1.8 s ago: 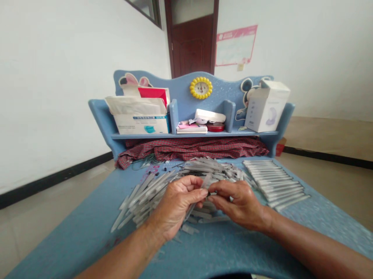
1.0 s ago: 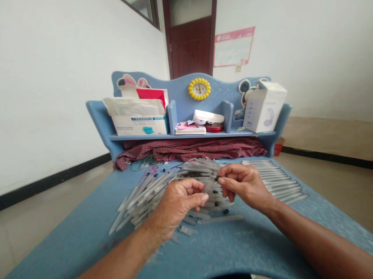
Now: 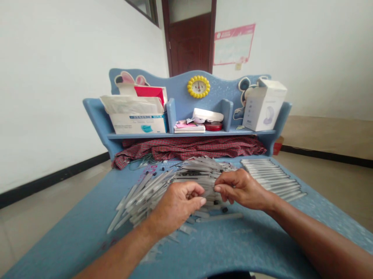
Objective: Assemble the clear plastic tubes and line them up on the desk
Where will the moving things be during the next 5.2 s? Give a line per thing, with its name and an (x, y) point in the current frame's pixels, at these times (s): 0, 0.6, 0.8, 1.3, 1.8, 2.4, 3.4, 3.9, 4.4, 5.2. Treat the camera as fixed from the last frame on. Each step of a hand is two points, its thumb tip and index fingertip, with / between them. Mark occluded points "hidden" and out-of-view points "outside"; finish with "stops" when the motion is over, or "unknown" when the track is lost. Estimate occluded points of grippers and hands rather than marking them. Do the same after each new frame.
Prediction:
clear plastic pen tube: (203, 191) (203, 191) (202, 191) (204, 193) (204, 194) (207, 188) (204, 183) (203, 185) (209, 184) (204, 185)
left hand: (206, 201)/(206, 202) (206, 202)/(206, 204) (206, 203)/(207, 204) (205, 203)/(206, 205) (203, 201)/(206, 201) (201, 197)/(203, 197) (198, 192)/(198, 194) (193, 202)/(189, 197) unknown
right hand: (214, 190)/(220, 199) (213, 187)/(221, 197) (213, 190)/(224, 199) (214, 192)/(222, 198) (212, 193)/(226, 201) (217, 179)/(229, 192) (226, 167)/(226, 169) (222, 186)/(221, 188) (223, 183)/(222, 185) (223, 192)/(229, 199)

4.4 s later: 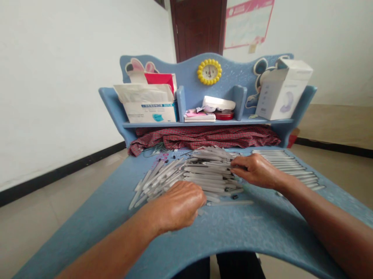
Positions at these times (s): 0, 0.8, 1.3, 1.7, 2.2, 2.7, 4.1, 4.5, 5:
clear plastic pen tube: (218, 170) (213, 170) (213, 173) (211, 170) (211, 170) (233, 153) hidden (304, 187) (305, 190)
right hand: (233, 170)/(231, 172) (233, 178)/(239, 185) (232, 180)/(240, 187) (228, 176)/(234, 186) (228, 175)/(232, 185) (241, 161)/(231, 151) unknown

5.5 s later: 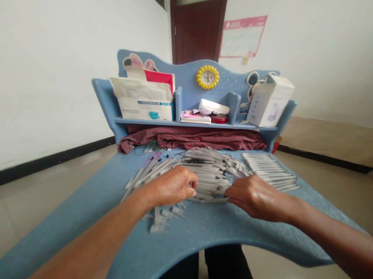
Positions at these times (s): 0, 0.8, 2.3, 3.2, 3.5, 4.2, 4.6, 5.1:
left hand: (191, 193)/(193, 197) (205, 188)/(205, 191) (203, 177)/(205, 179) (201, 178)/(203, 179) (200, 177)/(202, 179) (196, 173)/(199, 174) (196, 172)/(200, 173) (199, 177)/(202, 178)
right hand: (231, 199)/(236, 204) (219, 187)/(228, 193) (226, 173)/(225, 173) (226, 170)/(228, 177) (228, 173)/(229, 178) (248, 164)/(245, 170) (258, 166)/(257, 173) (252, 167)/(253, 176)

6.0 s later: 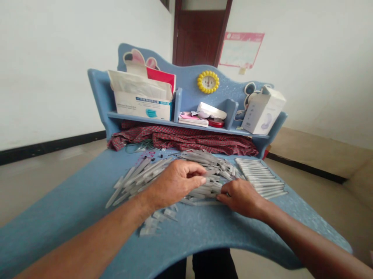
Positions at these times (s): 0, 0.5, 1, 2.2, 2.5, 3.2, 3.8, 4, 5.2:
clear plastic pen tube: (202, 176) (203, 177) (203, 178) (204, 184) (203, 183) (204, 183) (203, 185) (203, 185) (207, 176)
small black end plug: (218, 197) (220, 181) (218, 173) (219, 182) (216, 182) hidden hidden hidden hidden
left hand: (205, 180)/(208, 178) (204, 182)/(207, 181) (205, 184)/(208, 185) (204, 191)/(207, 196) (203, 192)/(204, 197) (203, 193)/(203, 198) (203, 193)/(204, 199) (203, 193)/(205, 199) (202, 179)/(204, 184)
right hand: (220, 195)/(226, 201) (219, 185)/(223, 189) (218, 176)/(221, 175) (219, 187)/(219, 187) (216, 183)/(224, 196) (216, 184)/(224, 196) (215, 188)/(225, 201) (215, 188)/(222, 196) (214, 177)/(219, 187)

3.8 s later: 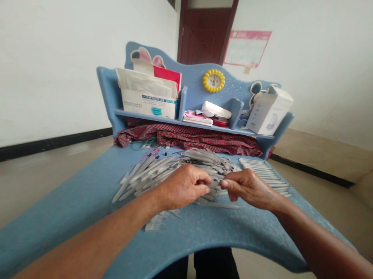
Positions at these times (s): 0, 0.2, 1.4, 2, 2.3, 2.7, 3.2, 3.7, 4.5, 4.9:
clear plastic pen tube: (208, 183) (208, 184) (212, 175) (195, 176) (190, 173) (192, 167) (192, 163) (193, 160) (197, 160) (197, 162)
left hand: (207, 191)/(209, 197) (207, 191)/(209, 197) (207, 177)/(209, 182) (209, 163)/(207, 170) (204, 158)/(202, 165) (203, 154)/(200, 157) (201, 150)/(197, 153) (202, 153)/(201, 159) stops
right hand: (220, 187)/(230, 200) (220, 186)/(227, 195) (220, 175)/(224, 186) (220, 189)/(219, 192) (228, 184)/(226, 186) (237, 174)/(236, 177) (238, 174)/(237, 177) (232, 173)/(232, 174) (221, 193)/(221, 195) (216, 193)/(217, 196)

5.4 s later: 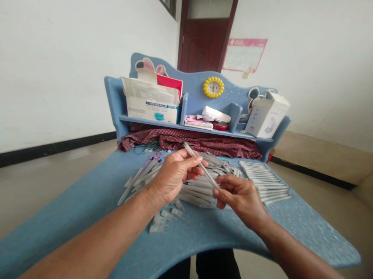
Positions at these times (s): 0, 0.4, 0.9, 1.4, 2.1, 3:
clear plastic pen tube: (202, 166) (201, 166) (205, 167) (208, 184) (272, 194) hidden
left hand: (204, 159)/(202, 160) (207, 161)/(206, 164) (210, 163)/(210, 169) (216, 169)/(211, 179) (220, 176)/(215, 189) (216, 179)/(212, 186)
right hand: (212, 190)/(215, 187) (216, 189)/(216, 192) (216, 191)/(216, 196) (215, 199)/(205, 192) (272, 175)/(269, 179) (245, 187)/(245, 189)

